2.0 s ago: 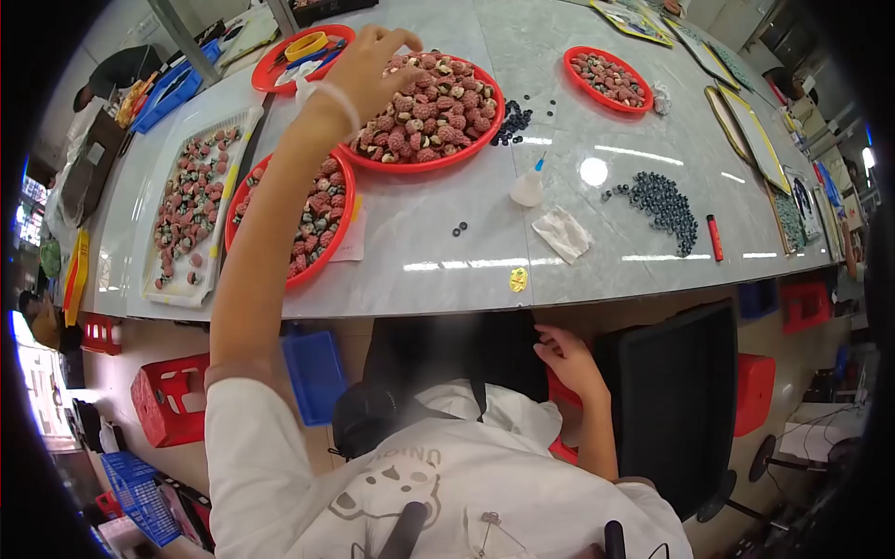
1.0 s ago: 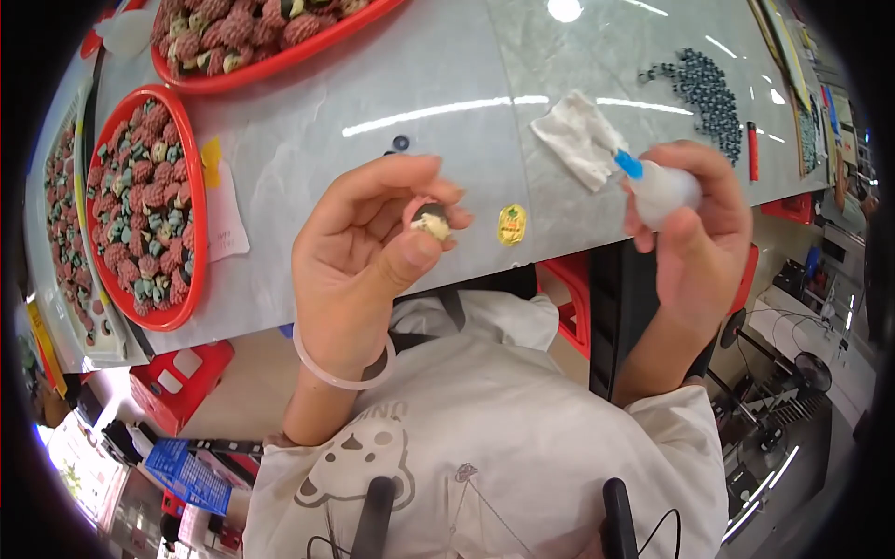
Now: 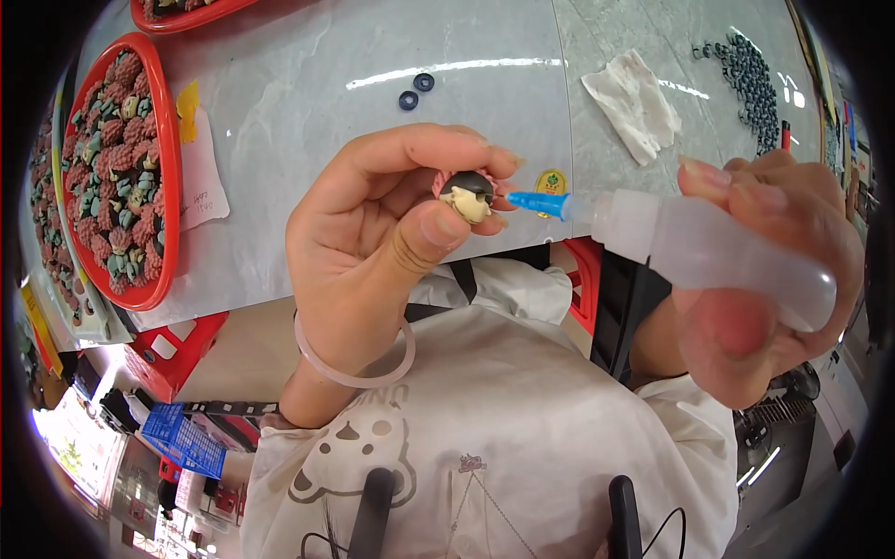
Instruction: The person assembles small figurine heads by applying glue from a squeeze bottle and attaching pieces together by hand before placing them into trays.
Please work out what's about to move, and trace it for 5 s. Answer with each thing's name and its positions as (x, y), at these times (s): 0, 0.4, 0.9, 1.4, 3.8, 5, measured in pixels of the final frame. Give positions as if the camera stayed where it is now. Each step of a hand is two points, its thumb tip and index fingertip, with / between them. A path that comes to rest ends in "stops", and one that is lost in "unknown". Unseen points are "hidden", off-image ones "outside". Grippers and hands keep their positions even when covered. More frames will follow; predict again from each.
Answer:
translucent glue bottle with blue needle tip: (706, 252) (720, 82) (604, 26) (604, 26) (604, 26) (703, 110)
red lighter: (786, 137) (786, 137) (786, 137) (789, 143) (727, 41) outside
pink-capped figurine head: (466, 194) (466, 192) (464, 201) (461, 195) hidden (473, 212)
left hand: (459, 217)/(462, 137) (452, 214)/(461, 136) (455, 228)/(459, 163) (453, 216)/(452, 152) unknown
right hand: (750, 323)/(775, 149) (744, 125)/(741, 70) (735, 102)/(752, 53) (791, 149)/(793, 150) outside/(763, 99) (694, 159)/(642, 62)

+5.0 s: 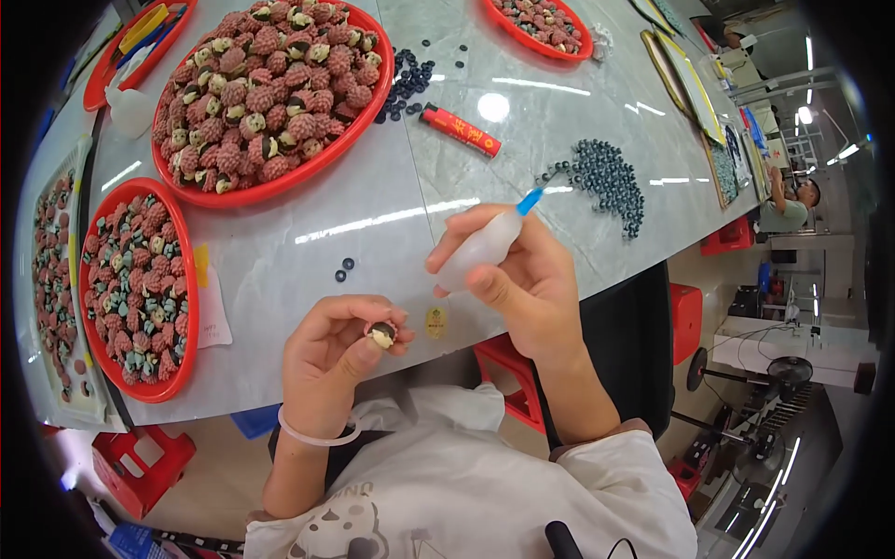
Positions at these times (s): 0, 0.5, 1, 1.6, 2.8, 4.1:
translucent glue bottle with blue needle tip: (482, 247) (489, 249) (524, 249) (464, 204) (472, 323) (416, 245)
pink-capped figurine head: (382, 334) (374, 325) (364, 320) (372, 323) (378, 319) (390, 343)
left hand: (380, 339)/(379, 312) (366, 331)/(371, 301) (351, 324)/(365, 290) (362, 334)/(365, 296) (372, 331)/(371, 292) (376, 355)/(378, 305)
right hand: (475, 277)/(457, 229) (488, 267)/(470, 229) (542, 264)/(529, 219) (471, 221)/(476, 170) (487, 356)/(507, 252) (499, 314)/(480, 282)

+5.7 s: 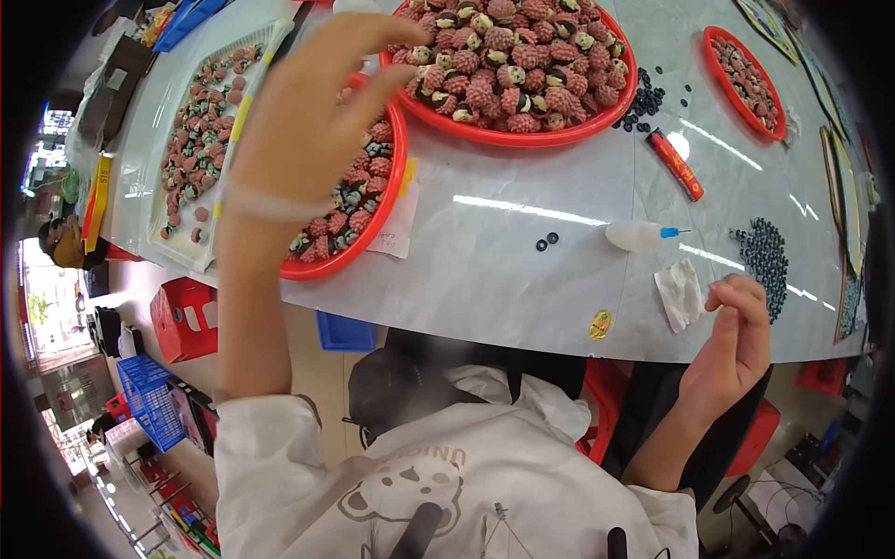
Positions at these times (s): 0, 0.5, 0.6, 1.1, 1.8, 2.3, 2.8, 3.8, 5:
translucent glue bottle with blue needle tip: (636, 236) (631, 221) (623, 218) (715, 302) (685, 322) (698, 348) (641, 243) stops
pink-capped figurine head: hidden hidden hidden (562, 297) (575, 318) (578, 317) (567, 321) (591, 340) (560, 299)
small blue-grey figurine body: hidden hidden hidden hidden hidden hidden hidden (619, 348) (557, 323)
left hand: (411, 75)/(416, 35) (459, 51)/(473, 30) (454, 52)/(469, 30) (553, 309)/(556, 274) (578, 336)/(574, 284) (580, 348)/(577, 291) (569, 337)/(564, 298) (597, 357)/(581, 297) (578, 354)/(558, 248)
right hand: (736, 316)/(724, 296) (652, 233)/(659, 201) (639, 239)/(647, 203) (733, 324)/(724, 266) (736, 352)/(726, 281) (709, 389)/(734, 315) (680, 255)/(693, 228) (625, 367)/(642, 338) (647, 333)/(661, 301)

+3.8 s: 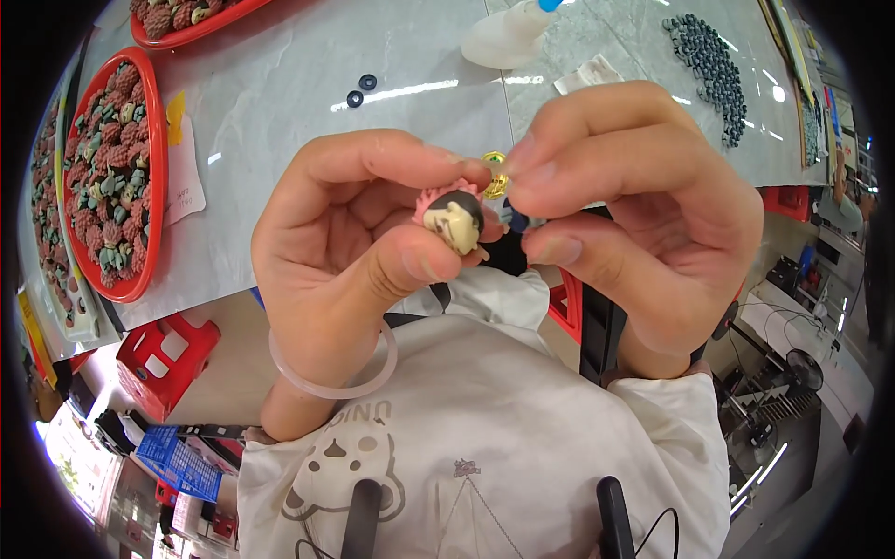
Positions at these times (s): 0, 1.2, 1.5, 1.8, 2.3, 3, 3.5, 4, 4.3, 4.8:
translucent glue bottle with blue needle tip: (503, 38) (503, 38) (503, 38) (503, 38) (503, 38) (727, 124) (663, 126) (705, 183) (580, 15) (546, 23)
pink-capped figurine head: (452, 219) (310, 175) hidden hidden hidden hidden hidden hidden hidden hidden
pink-capped figurine head: hidden hidden hidden hidden hidden (412, 179) (421, 188) (424, 172) (434, 180) (421, 181)
small blue-grey figurine body: (516, 217) (322, 227) hidden hidden hidden hidden hidden hidden hidden hidden
left hand: (459, 258)/(421, 151) (397, 275)/(281, 86) unknown
right hand: (544, 249)/(557, 185) (569, 173)/(575, 108) (645, 132)/(643, 107) (669, 118)/(667, 96) (642, 66)/(639, 35) (746, 172)/(686, 64) (791, 176)/(704, 66) (785, 239)/(756, 110) (583, 59)/(620, 12) (689, 32)/(690, 10)

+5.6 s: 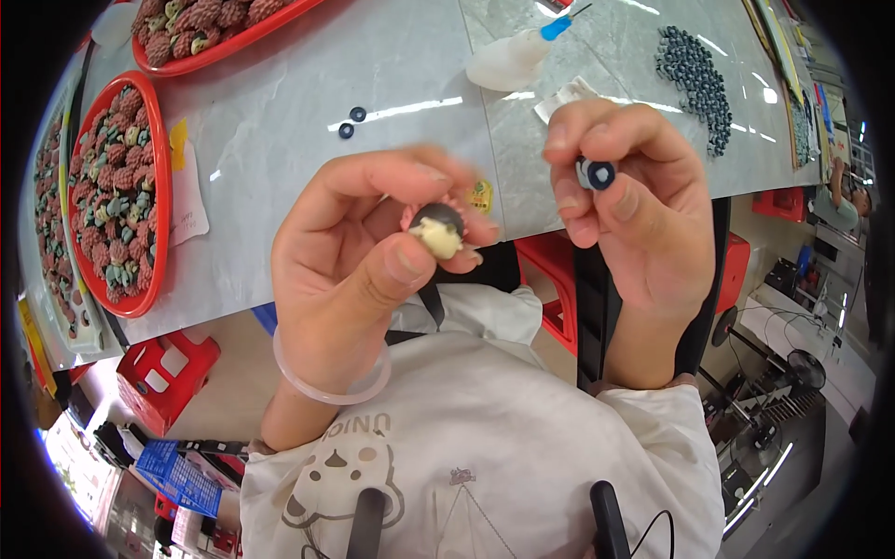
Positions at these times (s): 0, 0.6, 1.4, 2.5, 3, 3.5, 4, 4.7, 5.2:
translucent glue bottle with blue needle tip: (506, 63) (506, 63) (506, 63) (656, 147) (670, 153) (634, 158) (678, 189) (477, 42) (477, 42)
pink-capped figurine head: hidden hidden hidden (419, 187) (419, 201) (425, 203) (421, 197) (397, 194) (447, 214)
small blue-grey figurine body: (596, 173) (489, 241) hidden hidden hidden hidden hidden hidden hidden
left hand: (414, 256)/(426, 167) (443, 309)/(426, 202) unknown
right hand: (633, 187)/(583, 134) (506, 266)/(529, 219) (667, 138)/(653, 107) (715, 195)/(648, 72) (744, 185)/(669, 90) (755, 183)/(678, 89) (716, 160)/(688, 90) (668, 74)/(676, 62) (637, 175)/(613, 124)

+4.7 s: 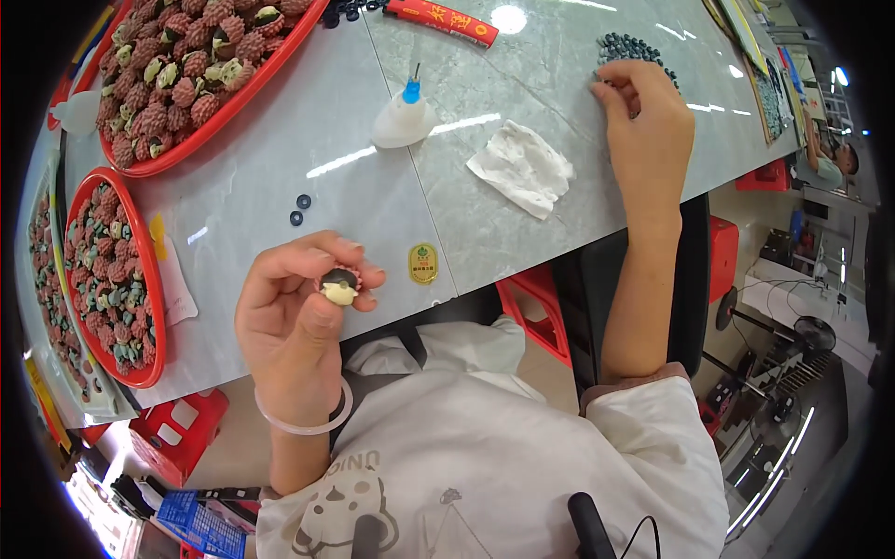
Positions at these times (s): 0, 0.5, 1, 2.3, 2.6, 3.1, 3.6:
translucent glue bottle with blue needle tip: (404, 120) (404, 120) (404, 120) (404, 120) (404, 120) (435, 145) (559, 210)
pink-capped figurine head: (340, 285) (374, 307) (377, 315) hidden hidden hidden hidden
pink-capped figurine head: hidden hidden hidden hidden hidden (156, 193) (330, 305)
small blue-grey figurine body: hidden (509, 232) (413, 305) hidden hidden hidden hidden
left hand: (324, 307)/(320, 261) (359, 333)/(359, 260) (360, 355)/(362, 264) (79, 130)/(81, 90) (143, 69)/(143, 38) (110, 217)/(141, 157) (307, 340)/(327, 244)
right hand: (608, 90)/(615, 75) (542, 244)/(520, 189) (423, 338)/(425, 277) (523, 203)/(519, 173) (573, 163)/(563, 147) (427, 164)/(416, 104) (617, 264)/(567, 105)

